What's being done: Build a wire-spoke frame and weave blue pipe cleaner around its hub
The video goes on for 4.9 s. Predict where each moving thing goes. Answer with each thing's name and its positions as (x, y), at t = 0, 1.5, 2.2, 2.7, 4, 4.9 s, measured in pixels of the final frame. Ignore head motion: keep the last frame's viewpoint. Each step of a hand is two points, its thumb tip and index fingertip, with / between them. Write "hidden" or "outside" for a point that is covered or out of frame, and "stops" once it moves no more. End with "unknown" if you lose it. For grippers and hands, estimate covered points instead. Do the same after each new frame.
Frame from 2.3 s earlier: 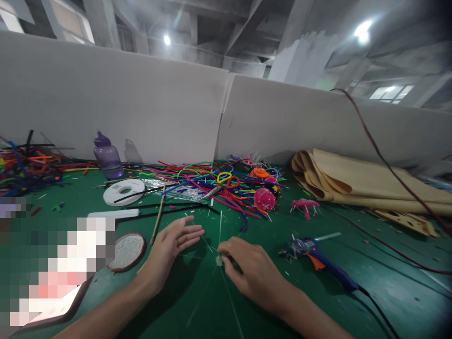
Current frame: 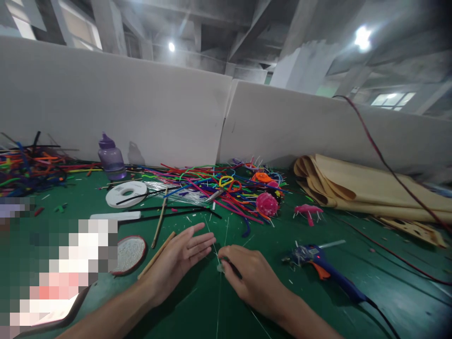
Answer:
white wire-spoke frame: (220, 266) (222, 266) (222, 266) (221, 266) (220, 266) (222, 256)
left hand: (191, 228)/(205, 223) (186, 223)/(201, 225) (193, 233)/(204, 229) (194, 234)/(204, 233) (191, 232)/(199, 224) (182, 222)/(198, 222)
right hand: (227, 261)/(219, 262) (229, 261)/(221, 263) (230, 265)/(220, 264) (230, 267)/(221, 267) (229, 259)/(223, 261) (233, 254)/(224, 251)

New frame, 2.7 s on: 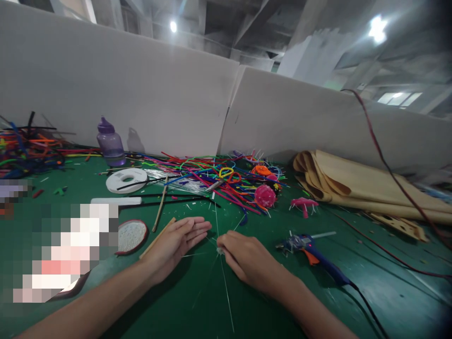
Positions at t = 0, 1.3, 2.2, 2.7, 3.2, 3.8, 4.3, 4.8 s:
white wire-spoke frame: (220, 250) (219, 250) (221, 241) (218, 247) (218, 246) (218, 247) (217, 250) (214, 252)
left hand: (195, 221)/(205, 220) (192, 218)/(200, 212) (184, 209)/(198, 210) (188, 212)/(202, 213) stops
right hand: (228, 251)/(220, 252) (227, 244)/(222, 246) (232, 240)/(223, 236) (227, 247)/(216, 244) (226, 245)/(215, 240) (229, 248)/(218, 244) (226, 246)/(222, 243) (223, 248)/(218, 245)

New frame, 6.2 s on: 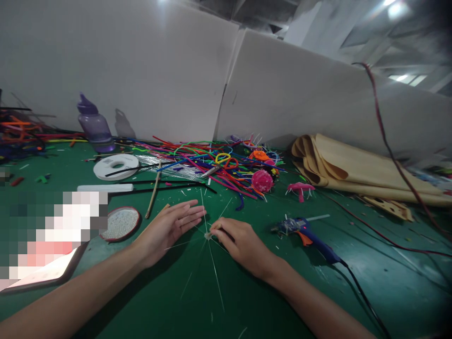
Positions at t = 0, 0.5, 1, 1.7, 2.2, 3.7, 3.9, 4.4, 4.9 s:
white wire-spoke frame: (208, 235) (211, 237) (210, 237) (213, 229) (214, 237) (218, 240) (217, 239) (217, 248) (218, 249)
right hand: (214, 230)/(212, 236) (216, 230)/(216, 235) (212, 233)/(213, 239) (222, 223)/(217, 228) (221, 228)/(217, 234) (221, 227)/(219, 234) (223, 227)/(219, 233) (223, 238)/(218, 243) (238, 210)/(232, 207)

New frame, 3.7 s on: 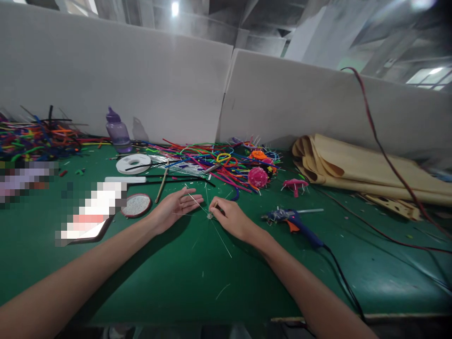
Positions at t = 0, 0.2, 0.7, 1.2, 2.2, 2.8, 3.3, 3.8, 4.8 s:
white wire-spoke frame: (210, 216) (209, 215) (208, 221) (209, 221) (206, 222) (206, 225) (206, 230) (205, 220) (207, 220)
left hand: (189, 188)/(198, 190) (185, 185)/(197, 190) (176, 180)/(193, 186) (187, 189)/(193, 187) (191, 193)/(193, 191) (192, 196)/(195, 191) (194, 199)/(198, 194) (191, 192)/(195, 187) (192, 193)/(195, 188)
right hand: (213, 207)/(212, 213) (215, 208)/(211, 212) (214, 215)/(210, 219) (225, 192)/(222, 192) (214, 214)/(214, 216) (212, 208)/(215, 209) (222, 184)/(215, 183) (224, 196)/(215, 192) (217, 213)/(208, 214)

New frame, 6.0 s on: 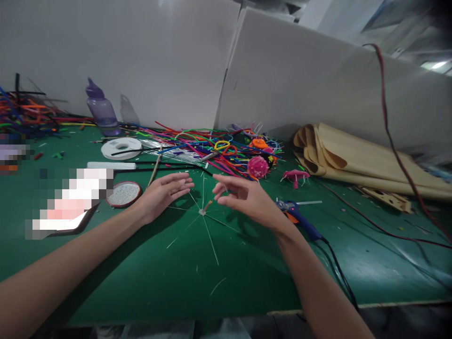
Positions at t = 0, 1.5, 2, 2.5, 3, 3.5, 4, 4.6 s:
white wire-spoke frame: (202, 212) (205, 222) stops
left hand: (186, 182)/(189, 175) (189, 185)/(195, 182) stops
right hand: (218, 200)/(210, 179) (214, 213)/(205, 212) (213, 213)/(206, 213) (215, 213)/(206, 213) (213, 214)/(206, 214) (213, 214)/(205, 215) (214, 212)/(203, 214) (211, 211)/(199, 213)

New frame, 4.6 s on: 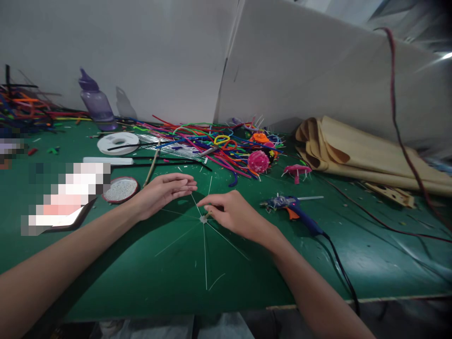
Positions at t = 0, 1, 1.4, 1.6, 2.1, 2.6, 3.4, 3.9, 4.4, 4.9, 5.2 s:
white wire-spoke frame: (203, 218) (205, 219) (205, 218) (204, 218) (204, 218) (204, 219) (199, 193) stops
left hand: (188, 181)/(194, 179) (188, 181)/(194, 178) (189, 181)/(194, 178) (189, 181)/(194, 179) (188, 181)/(194, 179) (188, 181)/(194, 179) (191, 186)/(200, 182) (193, 191)/(201, 185) (192, 195)/(198, 185) stops
right hand: (210, 207)/(197, 208) (210, 213)/(196, 207) (212, 211)/(197, 206) (212, 201)/(199, 198) (209, 211)/(198, 212) (203, 220)/(199, 221) (211, 195)/(208, 193) (208, 198)/(203, 195) (207, 199)/(200, 194) (209, 199)/(197, 198) (222, 184)/(206, 183)

